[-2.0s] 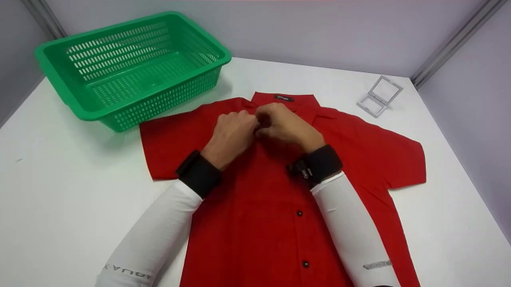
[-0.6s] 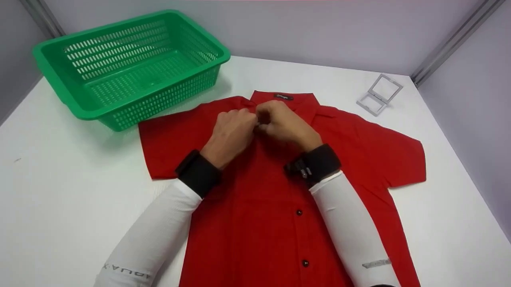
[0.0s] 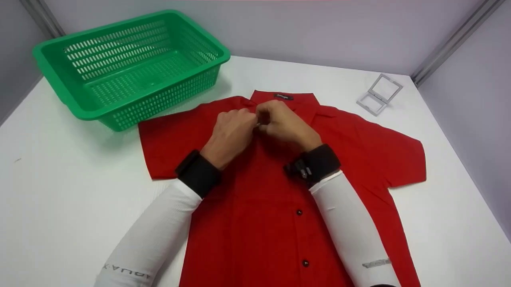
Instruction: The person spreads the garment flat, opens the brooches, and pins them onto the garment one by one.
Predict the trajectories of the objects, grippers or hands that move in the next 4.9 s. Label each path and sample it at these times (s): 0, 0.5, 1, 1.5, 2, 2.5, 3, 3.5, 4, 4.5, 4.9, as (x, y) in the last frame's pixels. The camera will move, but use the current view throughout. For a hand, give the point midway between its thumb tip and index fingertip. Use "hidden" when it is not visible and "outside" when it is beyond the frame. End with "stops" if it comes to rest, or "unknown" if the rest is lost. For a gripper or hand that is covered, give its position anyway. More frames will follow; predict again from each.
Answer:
round silver brooch: (258, 125) (258, 124) (256, 123) (256, 124) (256, 129) (250, 132) stops
left hand: (251, 128) (252, 127) (251, 124) (250, 125) (248, 131) (239, 144) (238, 141) (235, 140) unknown
right hand: (253, 127) (252, 126) (252, 125) (252, 125) (251, 129) (250, 133) (247, 134) stops

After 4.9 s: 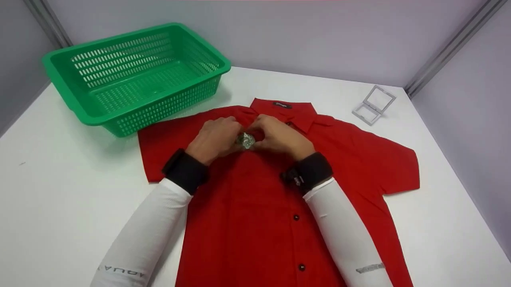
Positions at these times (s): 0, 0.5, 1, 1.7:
right hand: (246, 141) (251, 134) (298, 116) (318, 147)

